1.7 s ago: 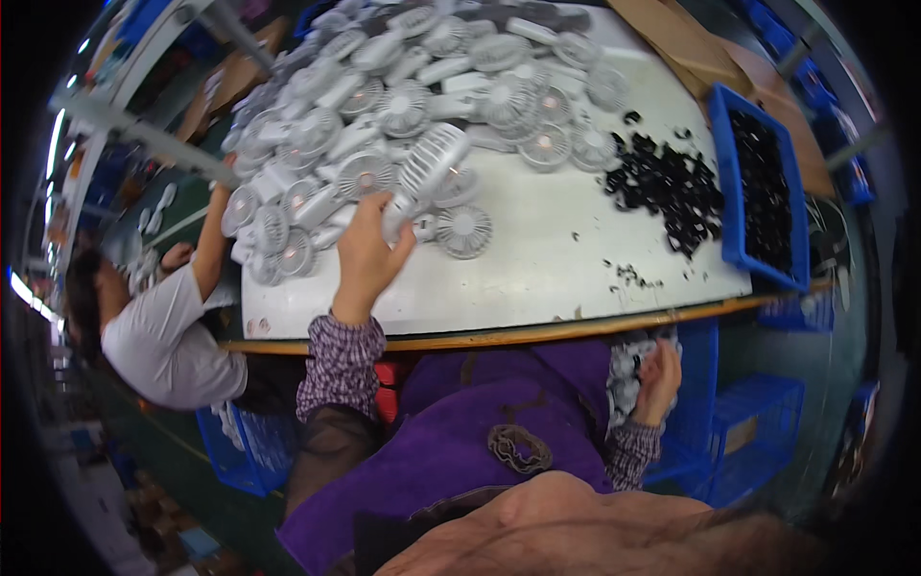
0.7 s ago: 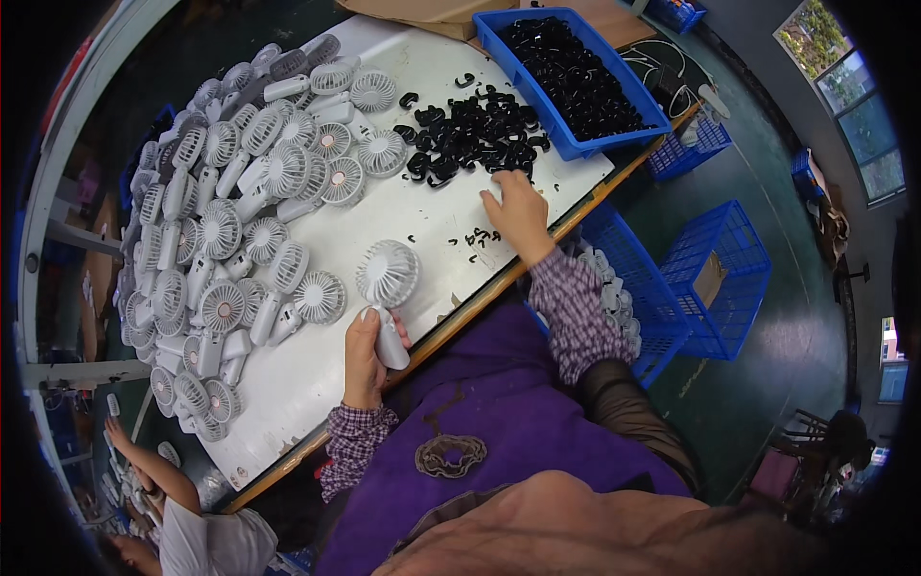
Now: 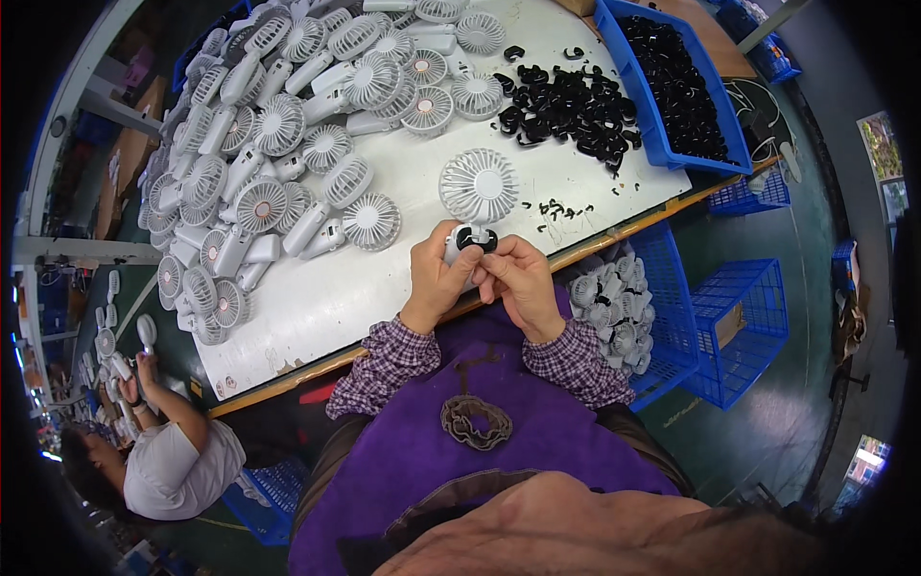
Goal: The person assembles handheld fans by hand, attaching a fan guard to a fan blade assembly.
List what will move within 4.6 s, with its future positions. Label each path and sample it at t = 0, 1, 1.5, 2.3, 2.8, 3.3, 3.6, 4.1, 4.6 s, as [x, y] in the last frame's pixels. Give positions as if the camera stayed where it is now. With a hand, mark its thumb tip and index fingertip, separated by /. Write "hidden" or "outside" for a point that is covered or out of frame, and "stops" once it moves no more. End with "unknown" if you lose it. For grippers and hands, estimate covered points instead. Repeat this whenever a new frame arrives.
white handheld fan: [475, 209] [496, 227] [569, 257] [612, 302] hidden hidden hidden hidden hidden
white handheld fan: [471, 86] [471, 86] [471, 86] [471, 86] [471, 86] [459, 88] [495, 115] [499, 285] [487, 292]
black plastic clip: [476, 239] [490, 243] [558, 274] hidden hidden hidden hidden hidden hidden
bunch of black plastic clips: [530, 108] [530, 108] [530, 108] [539, 93] [525, 158] [529, 184] stops
left hand: [480, 248]/[469, 236] [483, 263]/[516, 281] [545, 290]/[560, 309] [572, 113]/[552, 76] [565, 163]/[550, 137] [492, 231]/[486, 213] [458, 228]/[437, 195] [496, 325]/[489, 293] [464, 293]/[469, 308]
right hand: [489, 256]/[489, 258] [529, 206]/[510, 190] [585, 274]/[554, 242] [603, 307]/[606, 309] [641, 254]/[640, 251] [468, 121]/[470, 71] [545, 163]/[489, 109] [499, 288]/[500, 237] [525, 248]/[520, 232]

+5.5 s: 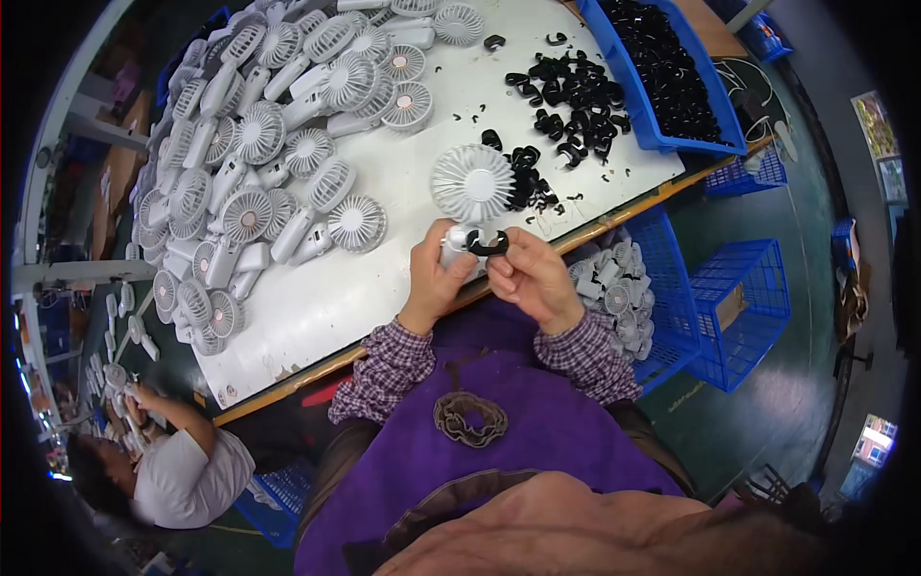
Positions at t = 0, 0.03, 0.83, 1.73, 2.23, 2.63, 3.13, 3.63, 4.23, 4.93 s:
white handheld fan: [469, 206] [470, 207] [478, 231] [535, 246] [617, 311] hidden hidden hidden hidden hidden
white handheld fan: [319, 199] [319, 199] [319, 199] [319, 199] [318, 201] [369, 212] [470, 277] [445, 236] [463, 220] [476, 241]
black plastic clip: [486, 245] [483, 244] [458, 242] [523, 265] hidden hidden hidden hidden hidden hidden
black plastic clip: hidden hidden hidden hidden hidden hidden hidden [549, 201] [478, 251] [461, 264]
left hand: [465, 248]/[461, 233] [476, 256]/[466, 238] [441, 224]/[474, 253] [510, 280]/[523, 291] [311, 228]/[296, 205] [370, 248]/[342, 216] [472, 305]/[464, 303] [441, 260]/[446, 259] [479, 266]/[464, 243] [478, 268]/[466, 264]
right hand: [518, 244]/[506, 240] [510, 248]/[497, 247] [507, 244]/[501, 228] [549, 261]/[525, 226] [624, 311]/[623, 316] [611, 255]/[600, 251] [472, 256]/[472, 233] [551, 218]/[556, 202] [506, 251]/[496, 255] [487, 269]/[489, 283]

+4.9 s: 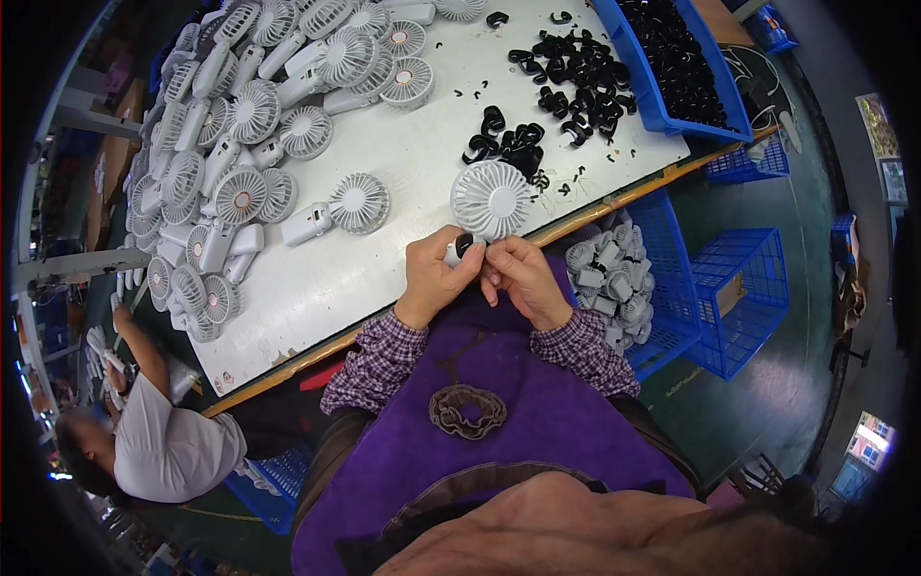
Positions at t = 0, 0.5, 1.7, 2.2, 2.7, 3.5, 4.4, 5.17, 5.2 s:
white handheld fan: [481, 219] [502, 227] [625, 312] hidden hidden hidden hidden hidden hidden
white handheld fan: [341, 212] [341, 212] [345, 211] [472, 245] [394, 244] [363, 208] [451, 206] [483, 217] [478, 216]
black plastic clip: [465, 243] [491, 248] hidden hidden hidden hidden hidden hidden hidden
black plastic clip: hidden hidden hidden hidden hidden [488, 122] [437, 237] [466, 235] [462, 233]
left hand: [482, 248]/[469, 243] [488, 226]/[517, 270] [335, 232]/[323, 200] [473, 279]/[449, 251] [387, 251]/[401, 269] [364, 227]/[380, 227] [456, 235]/[441, 232] [474, 264]/[498, 276] [465, 269]/[492, 280]
right hand: [492, 249]/[493, 263] [515, 210]/[508, 172] [631, 308]/[626, 308] [544, 236]/[539, 205] [482, 185]/[482, 180] [494, 136]/[496, 127] [472, 244]/[472, 248] [505, 208]/[493, 185] [493, 222]/[475, 195]

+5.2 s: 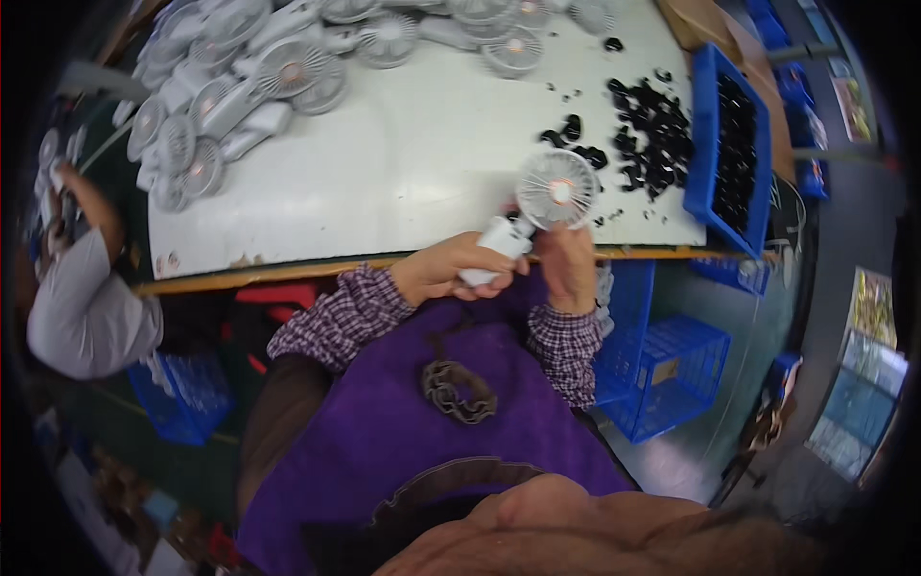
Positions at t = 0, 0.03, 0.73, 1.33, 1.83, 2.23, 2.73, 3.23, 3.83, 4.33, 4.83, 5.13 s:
white handheld fan: [537, 213] [535, 210] [624, 317] hidden hidden hidden hidden hidden hidden hidden hidden hidden
white handheld fan: [268, 84] [268, 84] [268, 84] [333, 97] [505, 248] [474, 228] [422, 157] [439, 147] [507, 169] [537, 220] [538, 209] [625, 286]
black plastic clip: hidden hidden hidden hidden hidden hidden hidden [579, 122] [487, 194] [517, 235] [519, 226] hidden
left hand: [514, 252]/[524, 273] [504, 253]/[519, 275] [404, 152]/[412, 147] [310, 131]/[290, 105] [487, 281]/[475, 245] [457, 223]/[452, 244] [416, 189]/[420, 182] [439, 175]/[440, 168] [503, 206]/[483, 196] [516, 206]/[525, 271] [499, 246]/[521, 275] [558, 279]/[558, 293]
right hand: [567, 218]/[559, 189] [552, 224]/[538, 190] [629, 328]/[620, 310] [607, 298]/[599, 291] [532, 247]/[535, 206] [552, 194]/[555, 178] [557, 151]/[556, 144] [582, 140]/[582, 133] [516, 212]/[505, 221] [554, 209]/[565, 162] [541, 231]/[518, 192] [620, 297]/[612, 256]

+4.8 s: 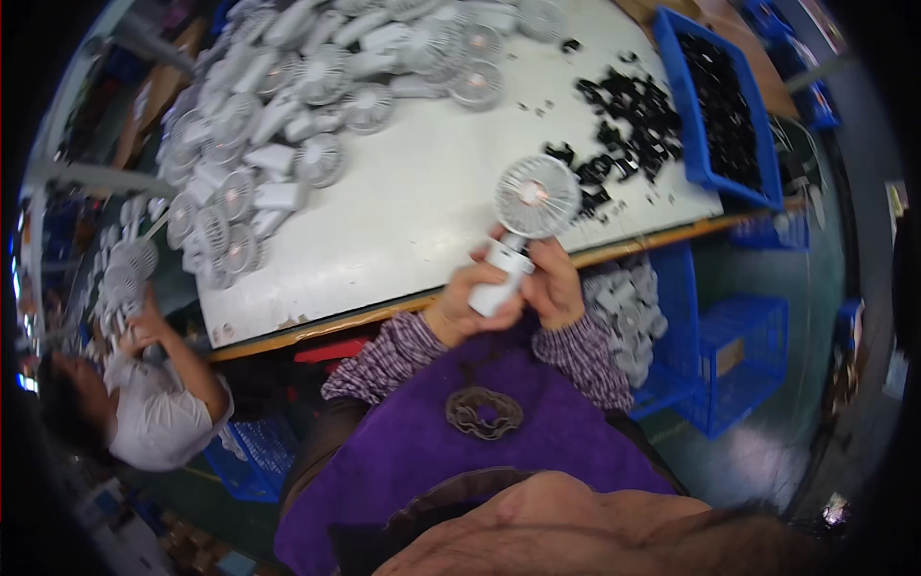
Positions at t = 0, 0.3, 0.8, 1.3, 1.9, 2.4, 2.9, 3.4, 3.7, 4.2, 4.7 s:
white handheld fan: [524, 226] [631, 275] [636, 329] hidden hidden hidden hidden hidden hidden hidden hidden
white handheld fan: hidden hidden [341, 259] [341, 259] [405, 233] [483, 319] [499, 325] [497, 243] [504, 201] [537, 214] [545, 231]
white handheld fan: hidden hidden [267, 249] [267, 249] [340, 195] [482, 149] [551, 208] stops
black plastic clip: hidden hidden hidden hidden hidden hidden hidden hidden [617, 200] [532, 243] [518, 254]
left hand: [497, 269]/[526, 290] [559, 286]/[568, 300] [423, 286]/[426, 290] [302, 289]/[292, 285] [351, 228]/[322, 210] [427, 169]/[412, 142] [490, 328]/[486, 328] [481, 267]/[491, 269] [500, 234]/[509, 225] [538, 249]/[527, 238] [534, 253]/[530, 251]
right hand: [533, 246]/[508, 216] [633, 289]/[618, 252] [630, 332]/[632, 329] [476, 274]/[477, 244] [420, 254]/[407, 205] [496, 347]/[493, 300] [531, 353]/[516, 318] [617, 235]/[615, 222] [622, 214]/[625, 207] [553, 260]/[546, 263] [556, 267]/[550, 272]

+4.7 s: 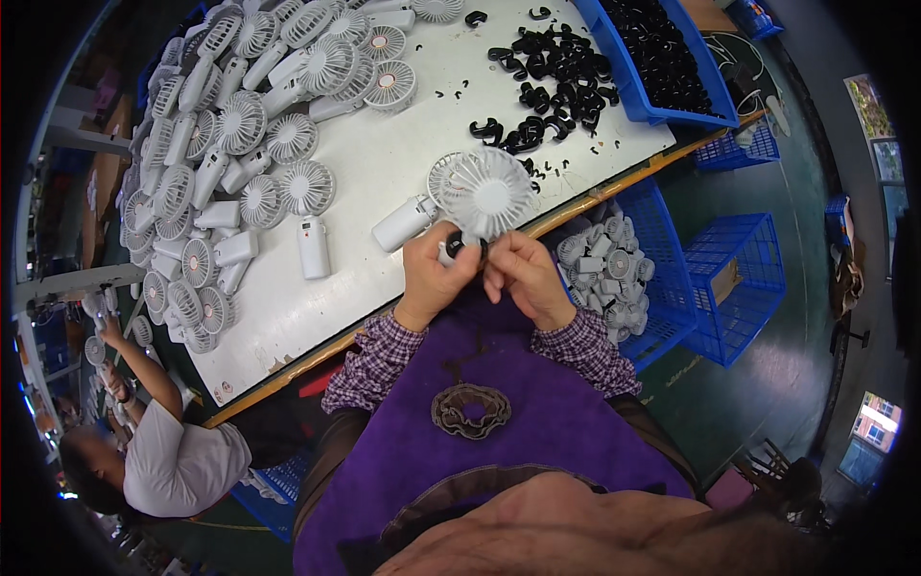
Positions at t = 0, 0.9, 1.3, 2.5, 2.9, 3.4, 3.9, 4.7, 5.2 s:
white handheld fan: [478, 213] [521, 219] [631, 332] hidden hidden hidden hidden hidden hidden
white handheld fan: [426, 206] [426, 206] [435, 195] [442, 265] [391, 227] [375, 212] [431, 192] [450, 210] [459, 220]
black plastic clip: [458, 243] [512, 242] hidden hidden hidden hidden hidden hidden hidden
black plastic clip: hidden hidden hidden hidden hidden [478, 122] [426, 226] [436, 246] [439, 237]
left hand: [471, 239]/[469, 237] [500, 261]/[528, 284] [408, 233]/[390, 208] [449, 285]/[445, 289] [387, 256]/[396, 251] [371, 233]/[383, 228] [438, 229]/[430, 225] [458, 253]/[441, 240] [423, 216]/[457, 245]
right hand: [499, 245]/[496, 252] [539, 248]/[512, 216] [615, 315]/[625, 311] [437, 238]/[432, 219] [497, 145]/[491, 141] [488, 117]/[492, 126] [456, 237]/[456, 241] [465, 246]/[443, 233] [478, 239]/[467, 195]

